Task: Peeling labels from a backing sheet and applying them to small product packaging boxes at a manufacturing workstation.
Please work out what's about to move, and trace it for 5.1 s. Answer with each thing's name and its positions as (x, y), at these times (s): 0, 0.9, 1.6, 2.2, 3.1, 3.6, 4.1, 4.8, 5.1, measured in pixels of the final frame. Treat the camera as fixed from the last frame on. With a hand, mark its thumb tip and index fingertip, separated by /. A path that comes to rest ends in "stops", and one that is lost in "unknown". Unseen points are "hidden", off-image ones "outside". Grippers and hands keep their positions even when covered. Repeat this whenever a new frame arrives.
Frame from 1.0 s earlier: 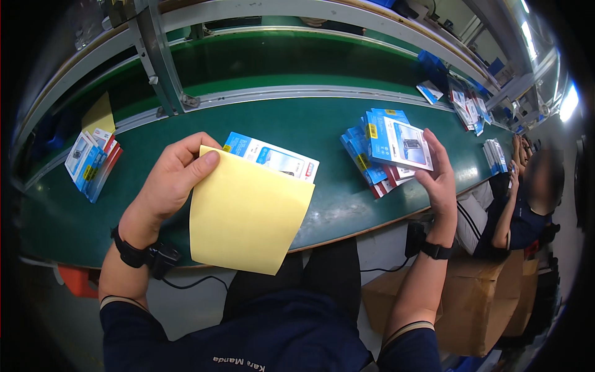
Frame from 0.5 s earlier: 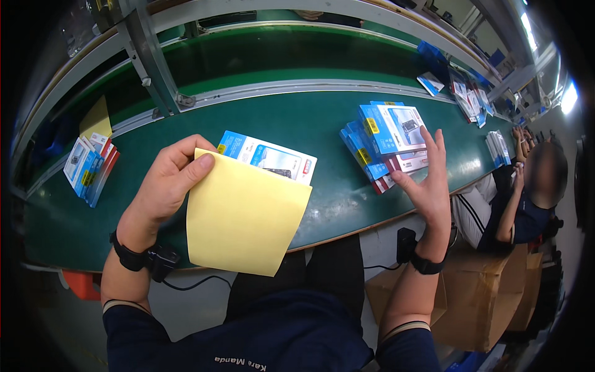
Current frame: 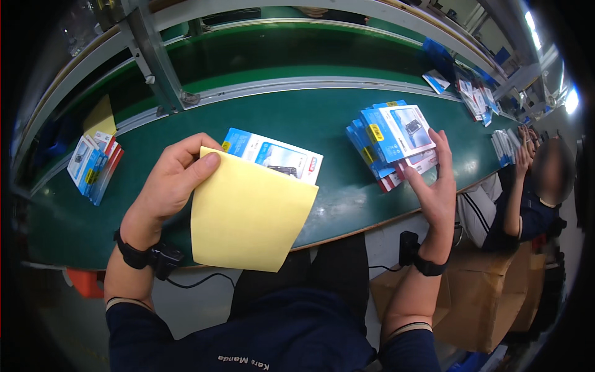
yellow label backing sheet: (249, 212) (246, 221) (247, 225) (251, 229) (249, 245) (249, 240) (244, 228) (234, 241) (238, 255)
blue and white product box: (274, 158) (274, 158) (274, 158) (274, 158) (274, 158) (274, 158) (274, 158) (271, 170) (289, 177)
small clear round sticker: hidden hidden hidden (297, 219) (320, 183) (322, 184) hidden hidden hidden
left hand: (219, 154)/(224, 162) (232, 174)/(235, 178) (239, 184)/(238, 189) (241, 188)/(239, 194) (246, 213)/(240, 213) (240, 208)/(232, 208) (232, 188)/(221, 191) (226, 200)/(216, 203) (216, 216)/(209, 217)
right hand: (408, 169)/(431, 132) (296, 204)/(300, 191) (300, 211)/(307, 203) (306, 221)/(313, 222) (318, 175)/(322, 175) (331, 190)/(337, 187) (314, 225)/(321, 179) (295, 217)/(308, 157) (313, 220)/(324, 159)

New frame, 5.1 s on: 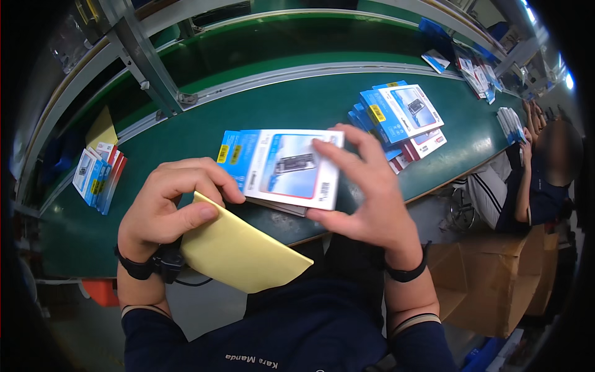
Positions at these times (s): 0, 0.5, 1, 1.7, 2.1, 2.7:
yellow label backing sheet: (242, 250) (240, 247) (243, 247) (245, 246) (256, 228) (255, 229)
blue and white product box: (285, 167) (454, 104) (426, 121) (411, 107) stops
left hand: (215, 213)/(210, 215) (218, 207)/(217, 209) (229, 208)/(226, 211) (237, 205)/(236, 207) (242, 185)/(241, 190) (255, 197)/(248, 201)
right hand: (316, 209)/(321, 145) (505, 125)/(482, 79) (449, 102)/(441, 79) (444, 103)/(432, 85) (459, 104)/(454, 85) (294, 207)/(298, 198)

